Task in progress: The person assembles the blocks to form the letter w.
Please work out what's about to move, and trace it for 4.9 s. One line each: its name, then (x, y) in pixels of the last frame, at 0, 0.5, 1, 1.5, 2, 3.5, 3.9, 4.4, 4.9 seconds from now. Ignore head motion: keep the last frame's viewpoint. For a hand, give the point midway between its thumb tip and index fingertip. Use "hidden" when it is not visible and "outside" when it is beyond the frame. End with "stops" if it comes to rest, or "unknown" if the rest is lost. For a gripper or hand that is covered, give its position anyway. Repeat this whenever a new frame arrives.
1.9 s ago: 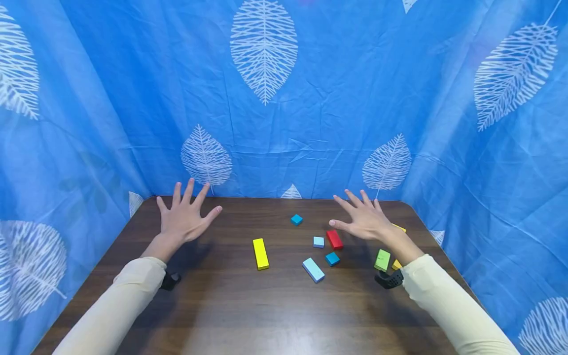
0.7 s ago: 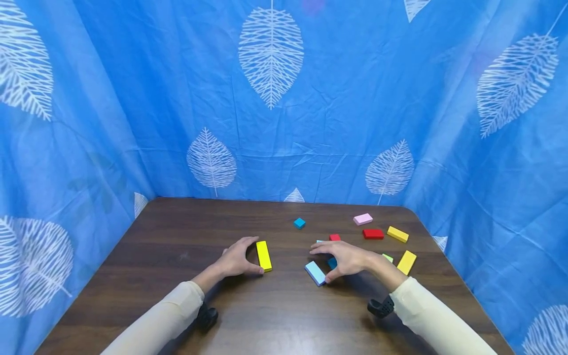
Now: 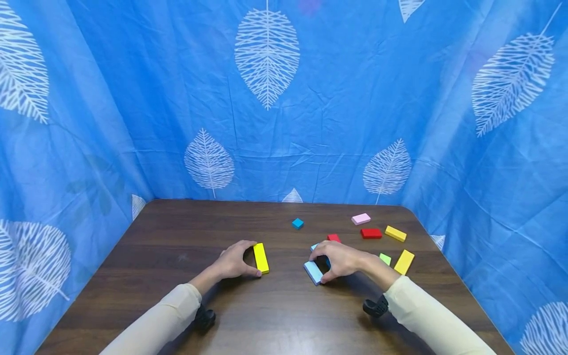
light blue rectangular block: (313, 272) (306, 256) (283, 239) (269, 235) (259, 235) (251, 236) stops
left hand: (260, 259) (259, 261) (259, 262) (259, 262) (259, 260) (260, 259) (258, 252) (261, 242) (260, 245)
right hand: (316, 273) (309, 257) (285, 240) (271, 235) (260, 235) (256, 234) (264, 226) (289, 215) (297, 220)

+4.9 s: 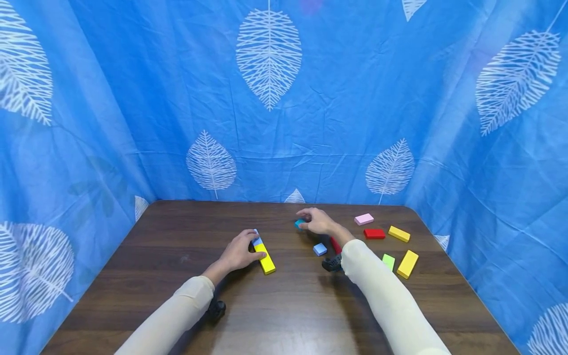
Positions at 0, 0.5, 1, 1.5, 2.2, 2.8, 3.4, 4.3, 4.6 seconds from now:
teal square block: (299, 224) (300, 224) (300, 224) (299, 225) (297, 229) (293, 240) (290, 256) (282, 273) (281, 274)
right hand: (299, 221) (300, 224) (301, 224) (300, 225) (299, 230) (294, 241) (290, 256) (282, 275) (281, 276)

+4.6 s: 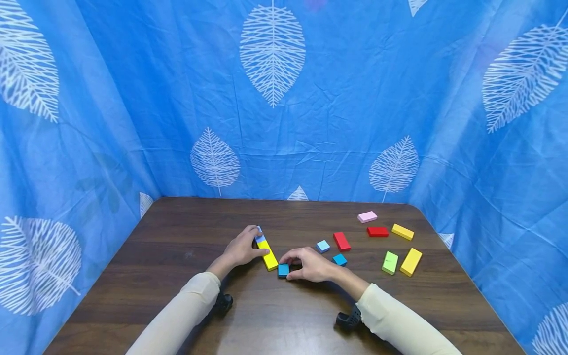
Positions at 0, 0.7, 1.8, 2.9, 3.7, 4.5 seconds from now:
right hand: (283, 273) (284, 275) (288, 270) (330, 240) (343, 241) (340, 238)

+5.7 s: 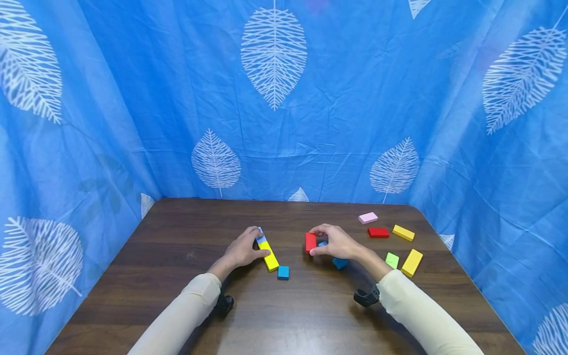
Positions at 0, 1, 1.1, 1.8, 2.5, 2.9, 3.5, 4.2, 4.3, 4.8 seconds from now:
red rectangular block: (311, 243) (296, 255) stops
right hand: (311, 243) (297, 256) (296, 257) (293, 256) (296, 260) (296, 259) (309, 243) (339, 229) (343, 228) (359, 229)

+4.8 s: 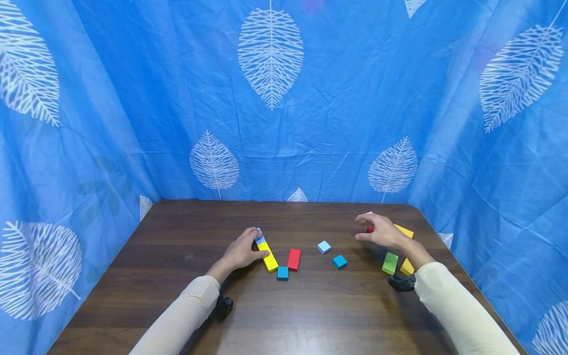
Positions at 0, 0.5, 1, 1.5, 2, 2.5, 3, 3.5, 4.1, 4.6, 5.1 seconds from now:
red rectangular block: (370, 230) (370, 230) (377, 232) (376, 233) (370, 231) (359, 225) (340, 224) (328, 226) (308, 234) (301, 239) (301, 240)
right hand: (358, 228) (371, 231) (378, 236) (376, 237) (371, 233) (359, 228) (341, 227) (327, 229) (308, 236) (302, 242) (301, 242)

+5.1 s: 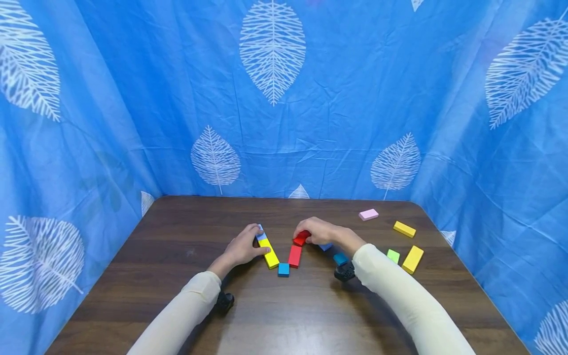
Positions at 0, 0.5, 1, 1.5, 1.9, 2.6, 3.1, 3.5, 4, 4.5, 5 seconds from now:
left hand: (268, 242) (268, 241) (268, 242) (268, 241) (268, 241) (268, 243) (269, 244) (270, 243) (287, 240) (302, 247) (303, 250)
right hand: (302, 239) (305, 235) (302, 236) (301, 237) (300, 237) (304, 235) (318, 229) (327, 227) (341, 231) (336, 240) (329, 246)

